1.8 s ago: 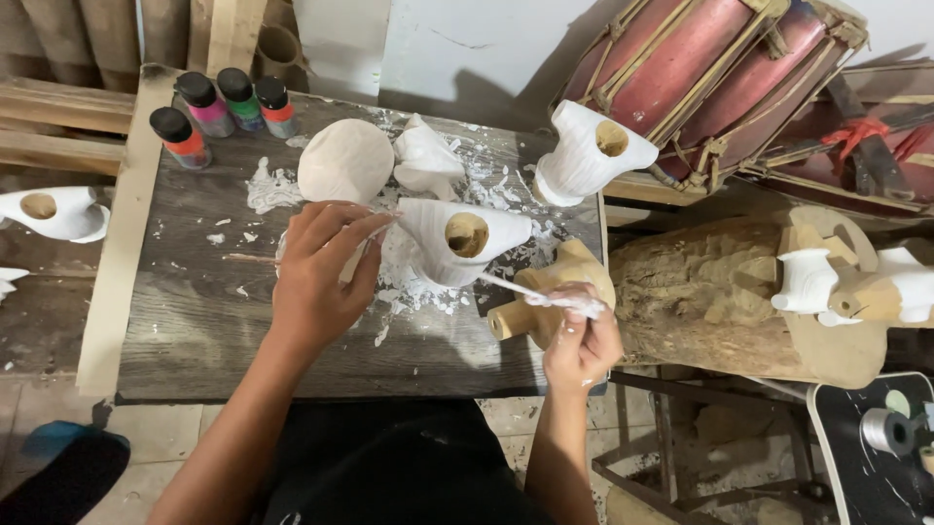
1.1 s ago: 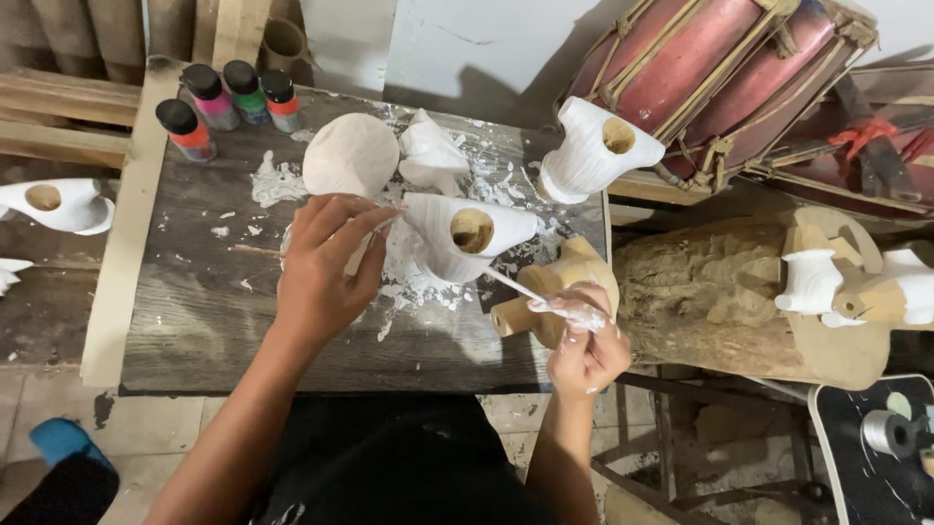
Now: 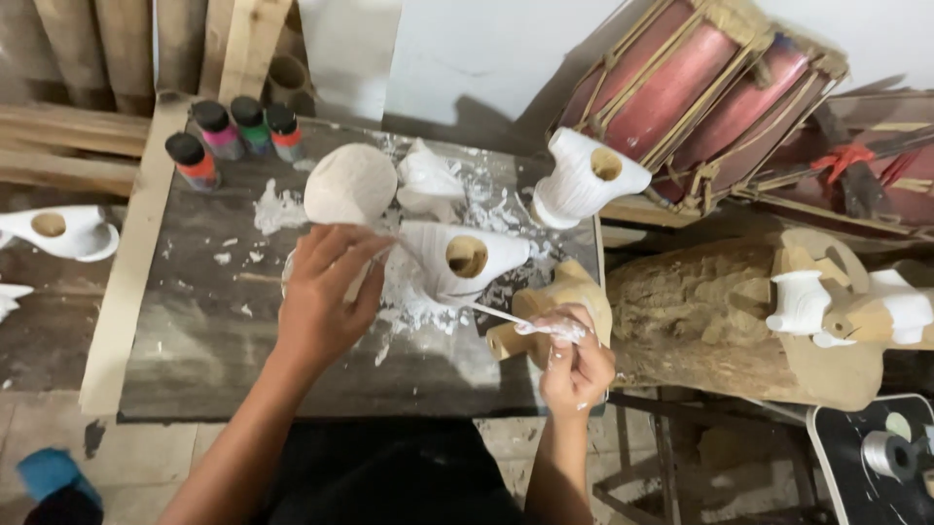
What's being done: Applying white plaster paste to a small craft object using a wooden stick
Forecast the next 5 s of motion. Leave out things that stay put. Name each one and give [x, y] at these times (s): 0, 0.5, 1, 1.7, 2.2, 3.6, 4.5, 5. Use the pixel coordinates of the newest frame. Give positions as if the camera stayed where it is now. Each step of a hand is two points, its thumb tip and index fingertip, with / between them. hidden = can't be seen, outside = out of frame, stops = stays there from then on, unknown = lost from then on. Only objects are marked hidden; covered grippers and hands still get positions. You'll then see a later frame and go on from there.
plaster-coated wooden stick: [522, 322] [534, 311] [536, 264] [534, 272] [544, 251] [533, 265] [517, 325] [534, 311]
right hand: [559, 334]/[537, 327] [572, 317]/[552, 314] [581, 276]/[564, 276] [573, 270]/[553, 275] [591, 256]/[571, 257] [575, 278]/[554, 274] [557, 339]/[540, 334] [571, 327]/[554, 319]

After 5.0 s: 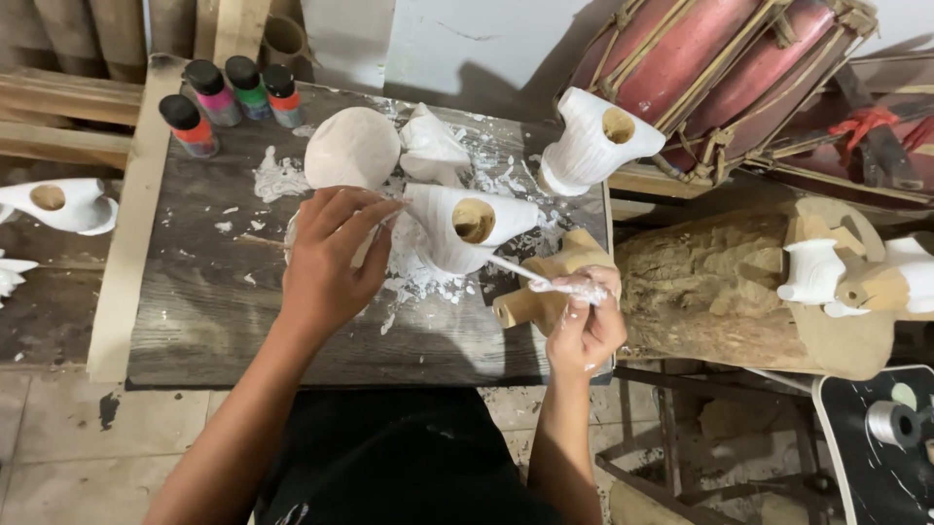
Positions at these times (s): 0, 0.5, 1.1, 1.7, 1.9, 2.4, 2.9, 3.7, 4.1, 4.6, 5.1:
plaster-coated wooden stick: [541, 280] [523, 303] [505, 320] [506, 324] [522, 311] [523, 303] [529, 287] [474, 312] [488, 324] [515, 322] [475, 328]
right hand: [580, 295]/[562, 288] [558, 320]/[540, 314] [516, 332]/[508, 331] [523, 335]/[509, 330] [542, 329]/[531, 326] [547, 317]/[537, 316] [545, 298]/[540, 298] [483, 326]/[473, 322] [506, 343]/[495, 338] [537, 339]/[525, 334] [497, 353]/[485, 350]

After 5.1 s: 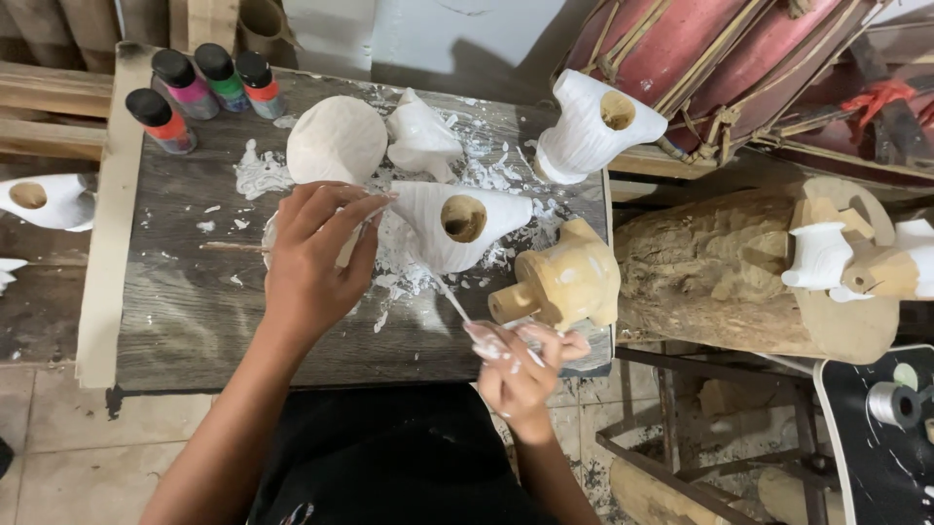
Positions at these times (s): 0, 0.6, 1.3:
plaster-coated wooden stick: [470, 324] [436, 307] [508, 311]
right hand: [492, 349]/[480, 346] [445, 339]/[434, 326] [530, 325]/[516, 323]

